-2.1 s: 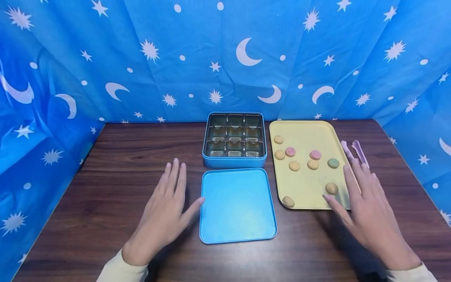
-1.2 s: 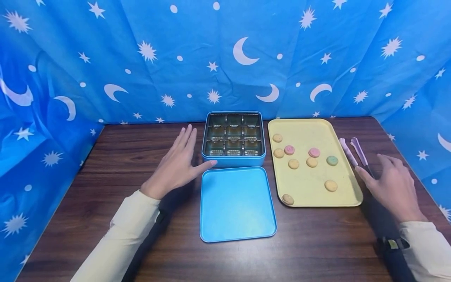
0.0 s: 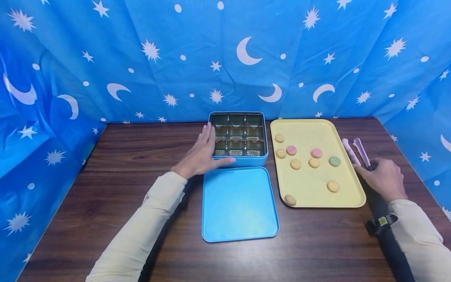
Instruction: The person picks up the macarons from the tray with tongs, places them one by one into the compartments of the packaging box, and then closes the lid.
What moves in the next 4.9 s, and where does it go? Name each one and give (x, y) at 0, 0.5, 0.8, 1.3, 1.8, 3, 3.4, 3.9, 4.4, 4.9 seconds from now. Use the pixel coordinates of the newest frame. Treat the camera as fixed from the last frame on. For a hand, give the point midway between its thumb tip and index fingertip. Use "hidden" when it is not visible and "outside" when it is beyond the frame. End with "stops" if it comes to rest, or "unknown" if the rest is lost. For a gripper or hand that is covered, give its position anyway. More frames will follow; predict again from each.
pink tongs: (358, 156) (362, 153) (366, 153) (368, 165) (361, 180) (352, 197) (351, 194) (336, 182) (305, 162) (282, 154)
yellow macaron: (333, 186) (333, 186) (333, 186) (333, 186) (333, 186) (333, 186) (333, 183) (317, 172) (288, 155) (265, 147)
right hand: (349, 164) (354, 163) (359, 163) (364, 171) (359, 189) (350, 203) (351, 200) (335, 187) (305, 170) (281, 160)

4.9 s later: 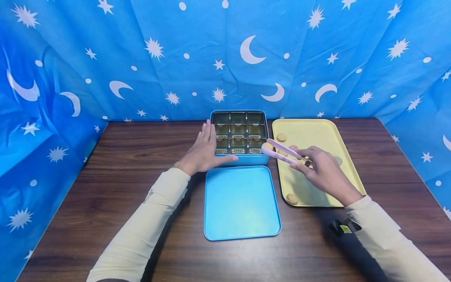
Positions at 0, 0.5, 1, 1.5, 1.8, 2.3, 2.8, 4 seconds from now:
pink tongs: (285, 154) (277, 151) (277, 150) (298, 155) (312, 164) (319, 187) (317, 198) (313, 204)
yellow macaron: (267, 146) (261, 145) (256, 151) stops
right hand: (284, 160) (275, 156) (276, 155) (295, 162) (310, 172) (318, 192) (315, 205) (310, 208)

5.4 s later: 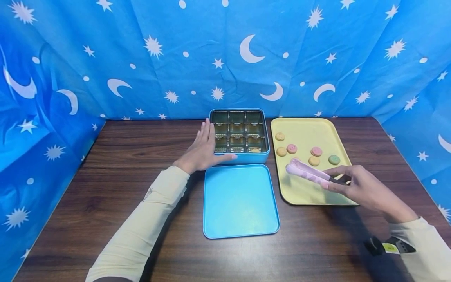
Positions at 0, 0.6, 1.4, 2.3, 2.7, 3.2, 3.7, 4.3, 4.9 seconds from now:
pink tongs: (311, 174) (282, 148) (252, 146) (288, 146) (306, 155) (312, 164) (312, 167) (312, 169) (313, 162)
yellow macaron: (291, 168) (263, 145) (235, 144) (237, 150) stops
right hand: (310, 179) (280, 155) (252, 149) (286, 153) (303, 161) (311, 169) (311, 172) (310, 173) (312, 168)

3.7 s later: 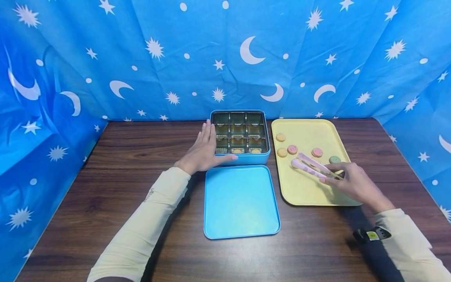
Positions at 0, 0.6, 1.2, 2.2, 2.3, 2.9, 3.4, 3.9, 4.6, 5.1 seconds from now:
pink tongs: (313, 168) (313, 169) (314, 163) (266, 147) (261, 146) (239, 146) (237, 146) (239, 145) (277, 138) (300, 147)
yellow macaron: (296, 164) (297, 162) (298, 156) (250, 142) (245, 142) (226, 142) (223, 143) (221, 151) stops
right hand: (312, 173) (310, 174) (313, 169) (265, 152) (260, 151) (238, 150) (237, 150) (238, 149) (274, 146) (297, 154)

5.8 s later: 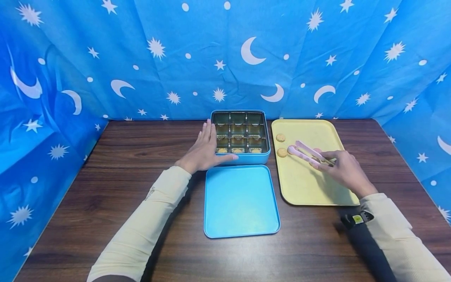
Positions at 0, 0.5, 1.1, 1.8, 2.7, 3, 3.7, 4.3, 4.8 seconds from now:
pink tongs: (309, 155) (308, 156) (308, 154) (294, 139) (272, 134) (270, 134) (283, 135) (298, 150) (299, 158)
pink macaron: (292, 150) (292, 149) (293, 147) (280, 134) (258, 128) (257, 129) (256, 137) stops
right hand: (305, 160) (304, 161) (304, 158) (292, 146) (270, 141) (269, 141) (280, 143) (294, 157) (294, 164)

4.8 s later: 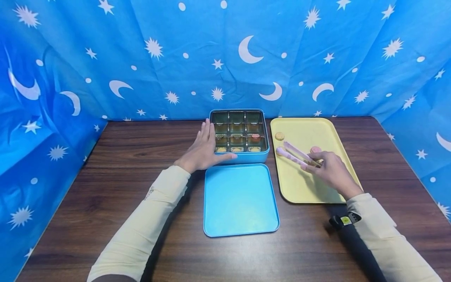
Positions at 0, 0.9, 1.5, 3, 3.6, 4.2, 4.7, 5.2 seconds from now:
pink tongs: (297, 157) (298, 157) (297, 143) (254, 133) (264, 127) (284, 128) (291, 137) (291, 141)
yellow macaron: (280, 152) (282, 150) (282, 137) (239, 128) (237, 135) stops
right hand: (293, 162) (294, 162) (295, 150) (252, 140) (262, 136) (280, 136) (286, 143) (287, 147)

